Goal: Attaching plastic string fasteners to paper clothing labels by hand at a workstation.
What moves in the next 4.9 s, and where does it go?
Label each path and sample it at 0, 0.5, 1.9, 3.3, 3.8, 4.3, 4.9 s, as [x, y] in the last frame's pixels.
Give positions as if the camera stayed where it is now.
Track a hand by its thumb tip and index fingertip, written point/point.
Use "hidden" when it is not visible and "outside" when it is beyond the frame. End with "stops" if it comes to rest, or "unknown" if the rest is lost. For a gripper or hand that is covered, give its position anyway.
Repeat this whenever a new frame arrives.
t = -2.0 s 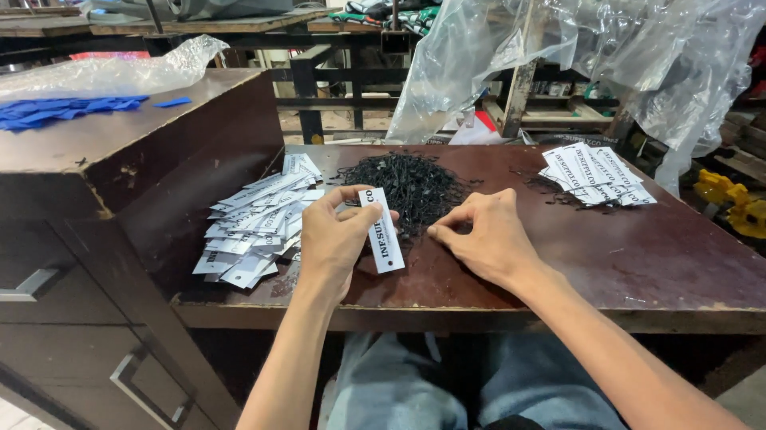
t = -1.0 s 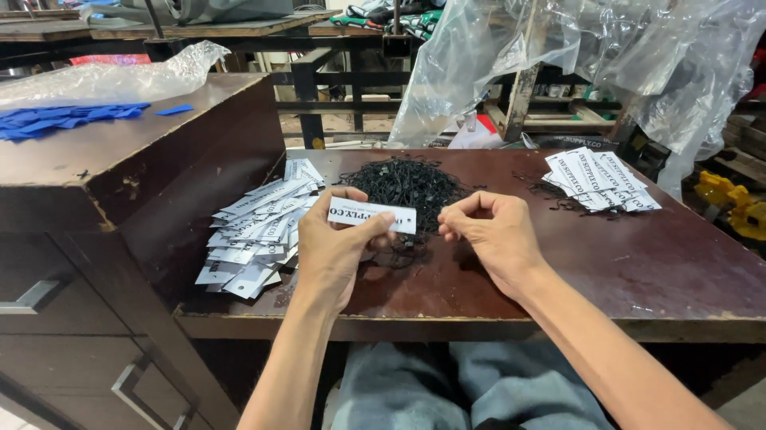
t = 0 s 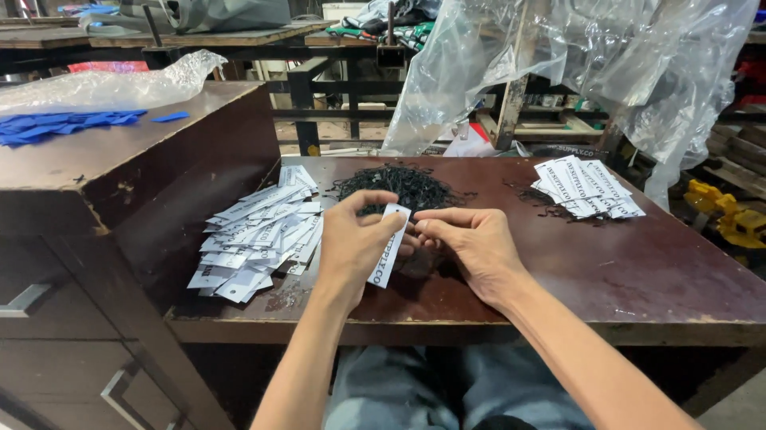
white printed paper label: [389, 246] [399, 251] [399, 263] [425, 250] [420, 239] [419, 237] [413, 233]
black string fastener: [414, 225] hidden hidden hidden [412, 221] [430, 231] [456, 235]
left hand: [407, 222]/[406, 196] [422, 219]/[415, 209] [418, 228]/[409, 228] [397, 213]/[400, 215] [392, 209]/[397, 212] [388, 208]/[392, 210] [380, 199]/[383, 215]
right hand: [417, 225]/[415, 214] [419, 211]/[410, 212] [404, 224]/[405, 230] [408, 213]/[410, 214] [436, 231]/[436, 233] [464, 245]/[463, 245] [496, 251]/[503, 262]

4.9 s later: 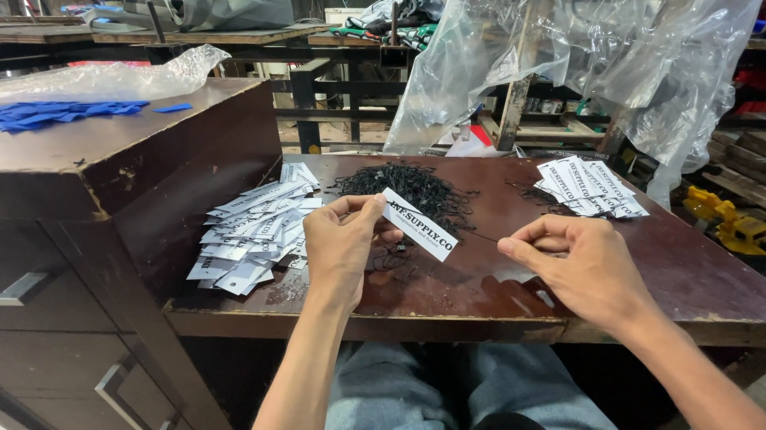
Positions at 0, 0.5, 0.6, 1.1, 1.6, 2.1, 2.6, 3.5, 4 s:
white printed paper label: [419, 225] [415, 222] [414, 223] [403, 219] [399, 216] [532, 161] [579, 183] stops
black string fastener: [461, 229] [470, 230] [471, 232] [467, 236] [400, 216] hidden hidden hidden hidden
left hand: [384, 192]/[387, 209] [380, 191]/[382, 208] [378, 193]/[381, 208] [366, 193]/[365, 210] [368, 194]/[369, 196] [371, 183]/[377, 193] [369, 186]/[383, 205] [270, 187]/[274, 179] [264, 181]/[270, 177]
right hand: [502, 246]/[508, 258] [522, 248]/[527, 258] [524, 252]/[527, 260] [521, 257]/[523, 261] [427, 228]/[425, 227] [549, 201]/[549, 190] [594, 179]/[600, 177] [480, 219]/[482, 218] [454, 228]/[453, 223]

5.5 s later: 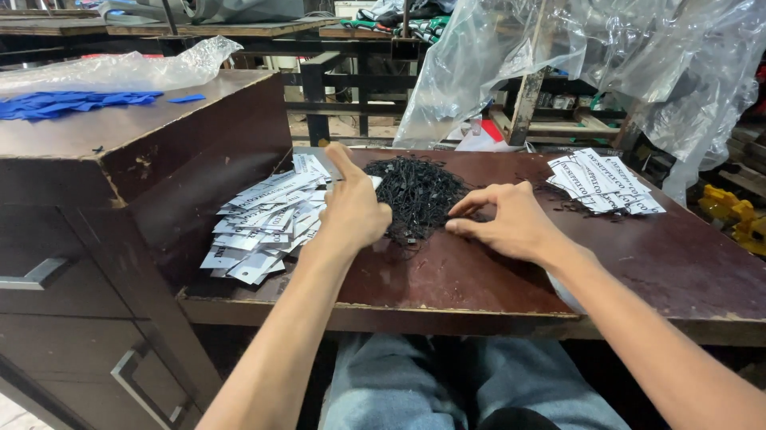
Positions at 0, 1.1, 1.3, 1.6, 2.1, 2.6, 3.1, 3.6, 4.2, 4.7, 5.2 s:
white printed paper label: [372, 183] [374, 193] [374, 195] [369, 196] [415, 205] [426, 232] [412, 207] [431, 207] [433, 216] [435, 219] [433, 229]
black string fastener: hidden [411, 232] [412, 234] [433, 223] [456, 218] hidden hidden hidden hidden hidden hidden
left hand: [373, 210]/[351, 159] [380, 215]/[369, 188] [377, 214]/[368, 187] [369, 213]/[365, 189] [430, 218]/[402, 189] [431, 216]/[446, 192] [382, 194]/[370, 189] [421, 219]/[411, 205] [427, 217]/[421, 193] [431, 219]/[437, 199] [436, 222]/[438, 200]
right hand: [448, 227]/[451, 215] [423, 225]/[418, 222] [423, 225]/[421, 225] [440, 203]/[442, 201] [464, 197]/[465, 201] [448, 212]/[443, 195] [452, 221]/[452, 206] [459, 205]/[455, 187] [448, 207]/[456, 177] [449, 207]/[462, 180] [443, 198]/[445, 187]

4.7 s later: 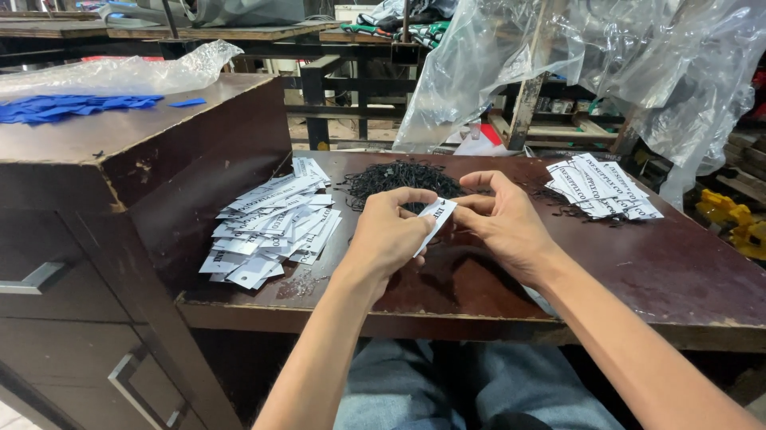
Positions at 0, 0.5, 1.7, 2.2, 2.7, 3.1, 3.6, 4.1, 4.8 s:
white printed paper label: [434, 223] [432, 233] [447, 240] [444, 246] [426, 239] [404, 228] [394, 219] [395, 205] [399, 218]
black string fastener: hidden hidden [445, 222] [440, 215] [430, 219] [420, 223] [420, 220] [417, 211] [435, 213]
left hand: [430, 224]/[436, 203] [435, 227]/[438, 204] [453, 222]/[440, 197] [436, 222]/[436, 201] [413, 216]/[414, 196] [394, 203]/[391, 183] [385, 194]/[380, 175] [389, 176]/[385, 155] [395, 197]/[384, 173]
right hand: [448, 212]/[461, 185] [442, 203]/[444, 192] [439, 197]/[438, 194] [442, 218]/[441, 212] [442, 231]/[441, 224] [438, 241]/[442, 230] [440, 244]/[444, 233] [435, 243]/[439, 232] [468, 225]/[473, 215]

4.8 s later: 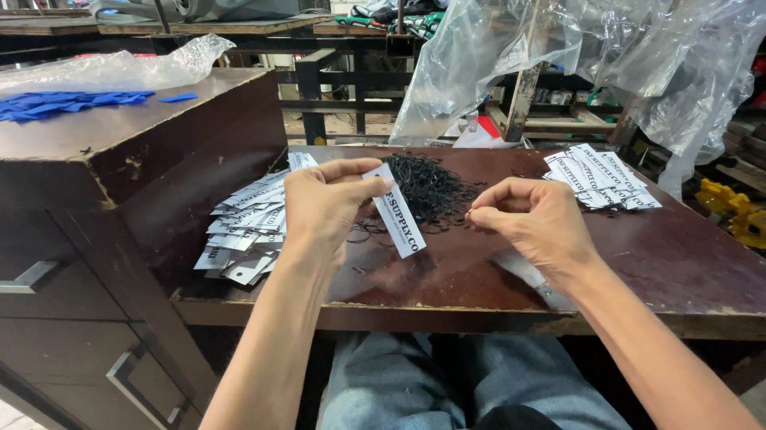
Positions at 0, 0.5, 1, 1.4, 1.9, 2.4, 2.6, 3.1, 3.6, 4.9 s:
white printed paper label: [395, 211] [344, 223] [344, 225] [352, 234] [347, 207] [359, 204] [353, 209] [345, 205] [372, 205] [383, 203]
black string fastener: [431, 205] [382, 202] [376, 199] hidden hidden hidden hidden hidden [368, 196] [407, 212]
left hand: [390, 191]/[380, 166] [354, 197]/[346, 173] [353, 199]/[347, 175] [365, 212]/[357, 190] [352, 181]/[342, 158] [362, 176]/[352, 156] [354, 183]/[345, 166] [344, 181]/[334, 162] [377, 182]/[368, 158] [369, 178]/[365, 158]
right hand: [465, 217]/[469, 207] [405, 209]/[403, 205] [400, 202]/[388, 194] [423, 189]/[419, 180] [473, 196]/[479, 176] [386, 207]/[382, 192] [407, 193]/[409, 178] [462, 183]/[469, 169] [368, 196]/[373, 192] [433, 229]/[436, 227]

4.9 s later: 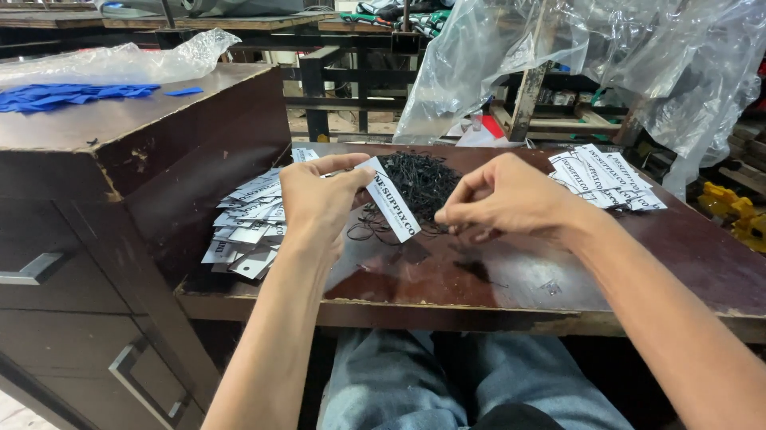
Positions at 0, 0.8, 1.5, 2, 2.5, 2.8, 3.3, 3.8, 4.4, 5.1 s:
white printed paper label: [390, 199] [412, 193] [469, 180] [603, 145] [607, 172] stops
left hand: [375, 175]/[371, 155] [401, 165]/[395, 149] [443, 202]/[437, 179] [413, 202]/[422, 191] [418, 206]/[425, 203] [429, 212]/[429, 200] [290, 184]/[279, 167] [278, 180]/[286, 160] [264, 157]/[279, 150] [326, 137]/[322, 132]
right hand: [439, 227]/[441, 225] [419, 215]/[416, 183] [487, 196]/[474, 197] [608, 154]/[612, 158] [609, 156]/[625, 160] [544, 162]/[544, 161] [484, 208]/[483, 199] [496, 206]/[496, 197] [476, 220]/[475, 210] [483, 210]/[484, 224]

